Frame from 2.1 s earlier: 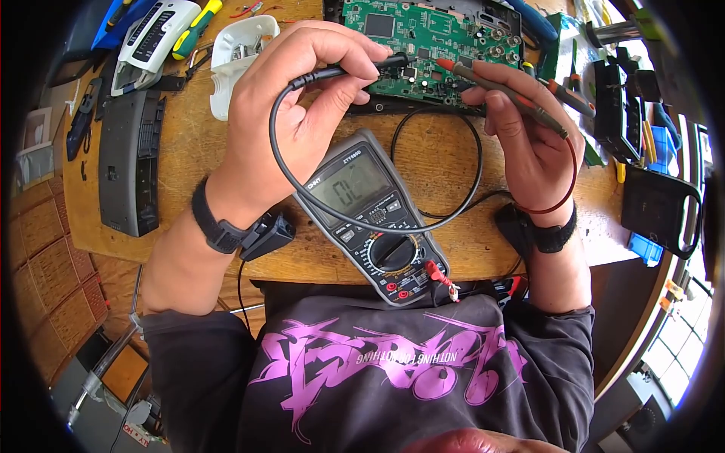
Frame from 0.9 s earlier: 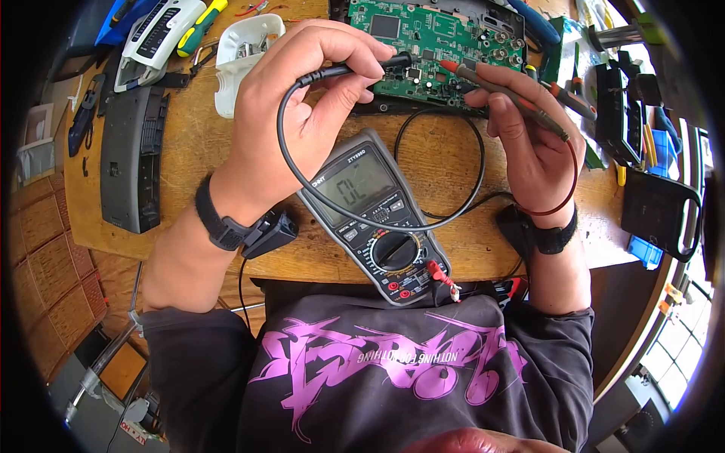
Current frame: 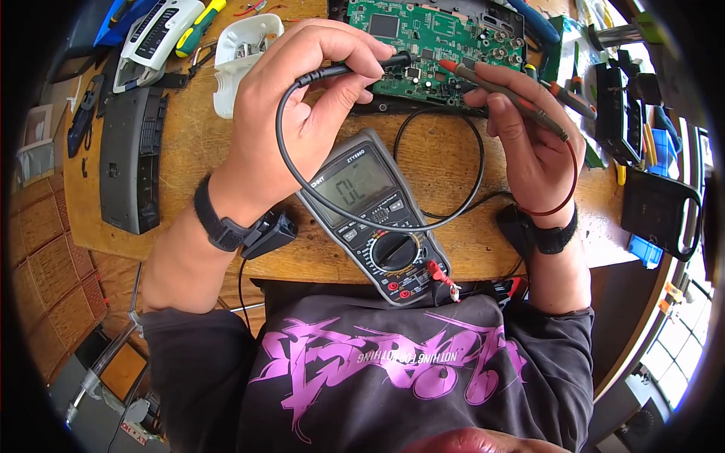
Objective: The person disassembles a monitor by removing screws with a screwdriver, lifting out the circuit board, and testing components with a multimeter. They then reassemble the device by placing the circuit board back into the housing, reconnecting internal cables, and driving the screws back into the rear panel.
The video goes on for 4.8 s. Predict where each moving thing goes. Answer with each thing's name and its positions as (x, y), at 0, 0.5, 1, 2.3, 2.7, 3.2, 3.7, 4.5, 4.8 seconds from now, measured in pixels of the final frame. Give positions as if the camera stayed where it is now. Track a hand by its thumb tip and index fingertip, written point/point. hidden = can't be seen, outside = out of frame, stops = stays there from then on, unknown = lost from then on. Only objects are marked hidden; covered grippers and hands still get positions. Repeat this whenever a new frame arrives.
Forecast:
black multimeter probe: (353, 67) (353, 66) (353, 67) (353, 68) (360, 68) (364, 65) (367, 63) (363, 64) (360, 65)
red and grey multimeter probe: (506, 94) (507, 94) (508, 94) (506, 94) (598, 85) (606, 96) (637, 122) (584, 121) (565, 134)
right hand: (497, 96)/(482, 66) (499, 96)/(484, 65) (495, 96)/(481, 67) (496, 93)/(481, 64) (612, 98)/(594, 61) (608, 92)/(590, 67) (617, 98)/(620, 71) (558, 115)/(572, 80) (529, 135)/(545, 96)

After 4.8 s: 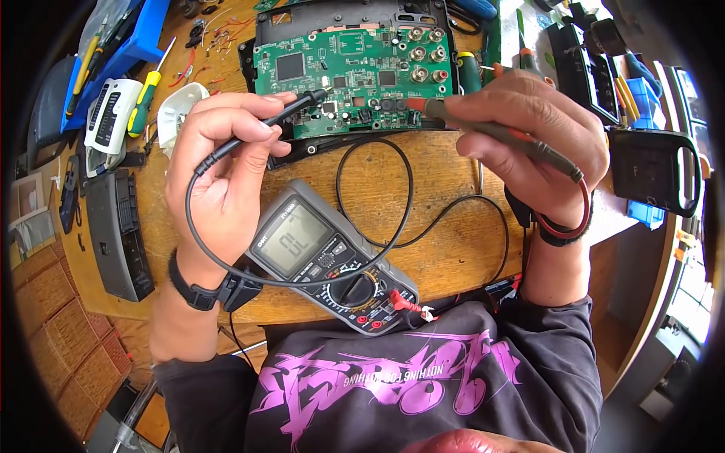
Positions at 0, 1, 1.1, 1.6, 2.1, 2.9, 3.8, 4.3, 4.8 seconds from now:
black multimeter probe: (261, 126) (249, 131) (244, 130) (178, 121) (184, 125) (208, 123) (211, 124) (216, 117) hidden
red and grey multimeter probe: (498, 130) (470, 138) (469, 134) (514, 114) (413, 81) (385, 100) (370, 97) (374, 97) (381, 95)
left hand: (269, 132)/(259, 130) (259, 139)/(236, 118) (257, 137)/(231, 110) (193, 125)/(161, 104) (205, 129)/(178, 108) (226, 129)/(209, 106) (231, 127)/(215, 102) (229, 124)/(217, 101) unknown
right hand: (453, 145)/(463, 92) (429, 148)/(431, 116) (432, 145)/(429, 110) (468, 132)/(476, 79) (403, 87)/(363, 51) (378, 113)/(361, 78) (367, 115)/(344, 78) (369, 111)/(352, 78) (377, 105)/(360, 71)

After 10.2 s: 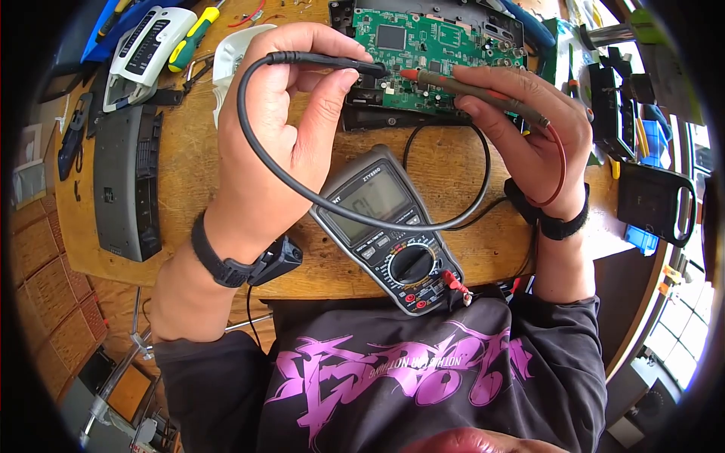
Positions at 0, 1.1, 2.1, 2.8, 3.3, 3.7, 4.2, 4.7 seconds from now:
black multimeter probe: (330, 61) (299, 45) stops
red and grey multimeter probe: (477, 93) (482, 92) (462, 88) stops
left hand: (339, 75)/(340, 41) (321, 57)/(316, 20) (320, 59)/(309, 24) (319, 60)/(311, 26) unknown
right hand: (468, 106)/(464, 71) (472, 105)/(468, 68) (464, 103)/(451, 67) stops

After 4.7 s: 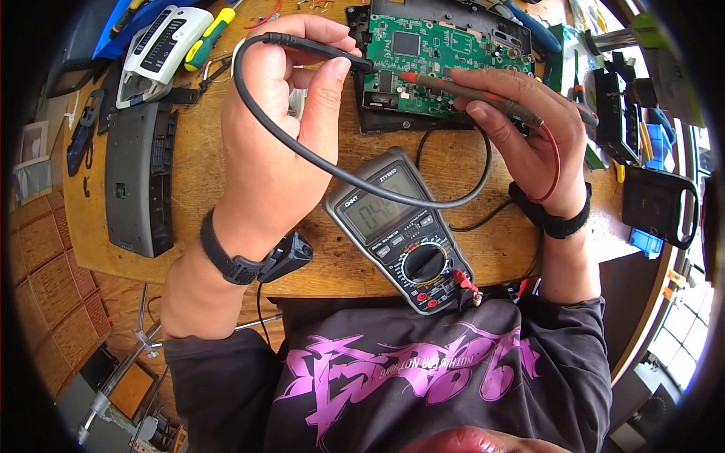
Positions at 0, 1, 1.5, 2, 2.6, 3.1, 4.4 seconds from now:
red and grey multimeter probe: (473, 94) (474, 96) (474, 96) (473, 96) (473, 96) (474, 96) (496, 69)
right hand: (469, 111)/(462, 75) (469, 113)/(461, 77) (472, 109)/(462, 75) (474, 108)/(461, 74) (474, 107)/(461, 74) (468, 112)/(461, 76) (491, 81)/(487, 53)

